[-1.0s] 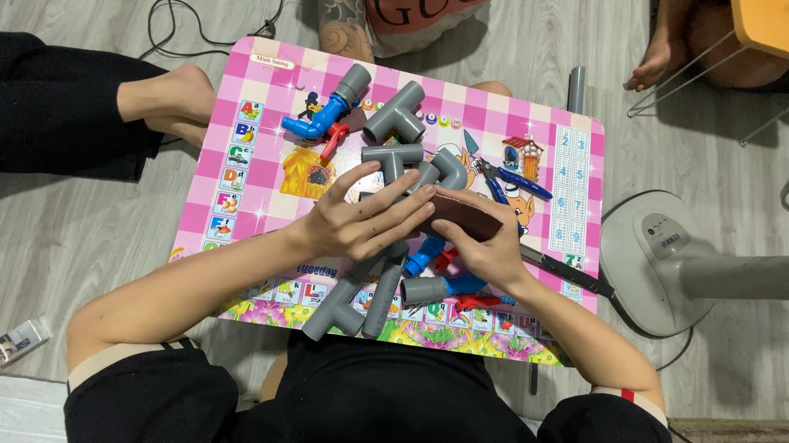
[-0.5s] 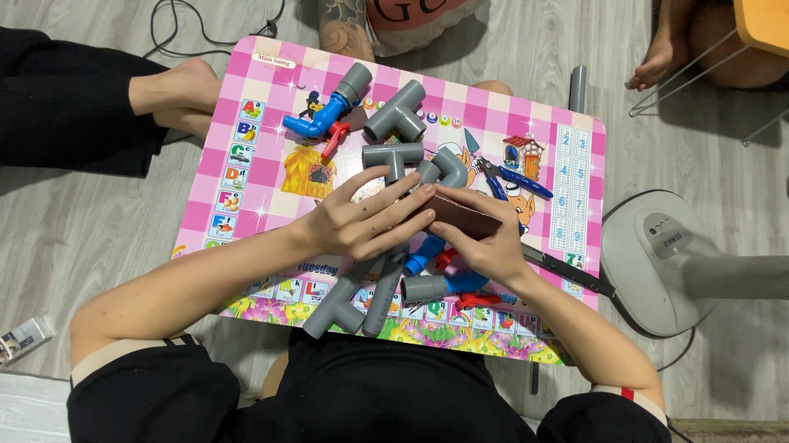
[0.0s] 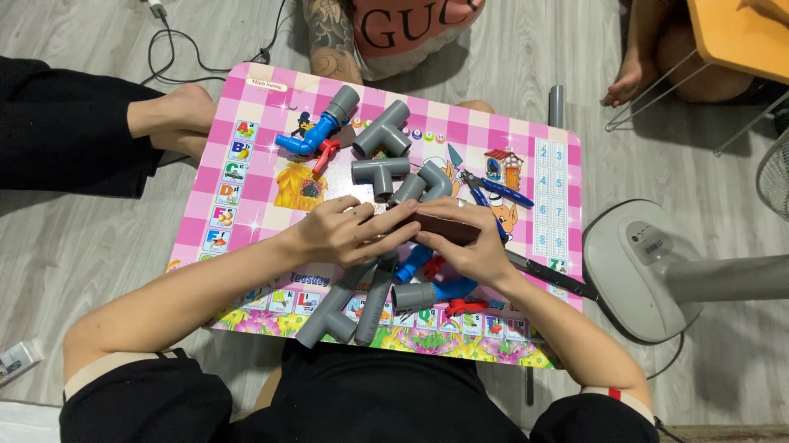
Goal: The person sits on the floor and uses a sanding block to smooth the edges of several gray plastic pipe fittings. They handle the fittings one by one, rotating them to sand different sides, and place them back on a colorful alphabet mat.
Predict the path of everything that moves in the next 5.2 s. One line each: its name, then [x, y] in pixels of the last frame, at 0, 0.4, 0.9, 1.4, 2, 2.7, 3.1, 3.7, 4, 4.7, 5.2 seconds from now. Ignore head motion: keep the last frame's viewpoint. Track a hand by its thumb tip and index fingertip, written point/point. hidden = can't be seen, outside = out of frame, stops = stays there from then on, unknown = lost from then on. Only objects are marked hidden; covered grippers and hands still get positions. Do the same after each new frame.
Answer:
dark brown sanding block: [446, 228] [446, 221] [443, 217] [443, 215] [443, 219] [441, 216] [439, 216] [438, 215] [438, 216] [478, 188] [454, 215]
left hand: [395, 237]/[421, 221] [399, 234]/[415, 217] [398, 227]/[412, 211] [392, 222]/[413, 205] [392, 224]/[414, 205] [405, 231]/[416, 206] [399, 225]/[414, 211] [397, 222]/[411, 213] [397, 222]/[412, 213] [391, 200]/[394, 179] [389, 198]/[393, 187]
right hand: [415, 233]/[410, 210] [415, 234]/[414, 200] [421, 237]/[421, 208] [420, 235]/[421, 207] [419, 240]/[419, 217] [424, 235]/[424, 210] [425, 233]/[423, 213] [425, 232]/[420, 213] [425, 233]/[420, 214] [470, 192]/[469, 179] [434, 210]/[426, 192]

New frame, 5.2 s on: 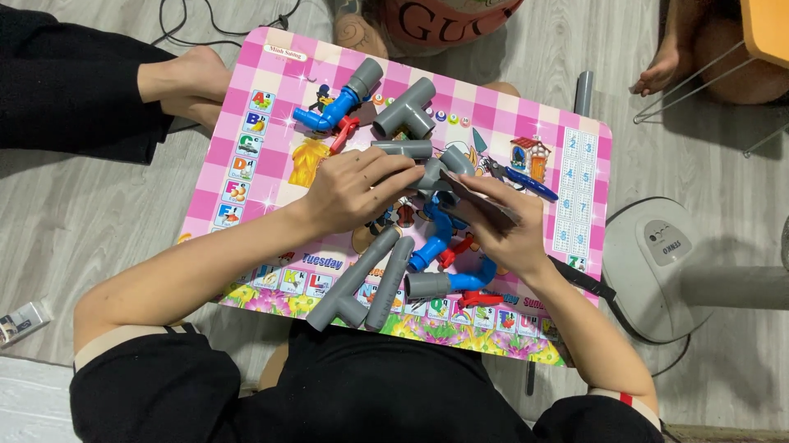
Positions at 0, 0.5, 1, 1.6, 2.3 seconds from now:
dark brown sanding block: [481, 204] [478, 206] [483, 214] [465, 219] [465, 216]
right hand: [459, 198]/[454, 178] [484, 198]/[456, 191] [465, 220]/[456, 208] [451, 222]/[443, 215] [453, 222]/[440, 210]

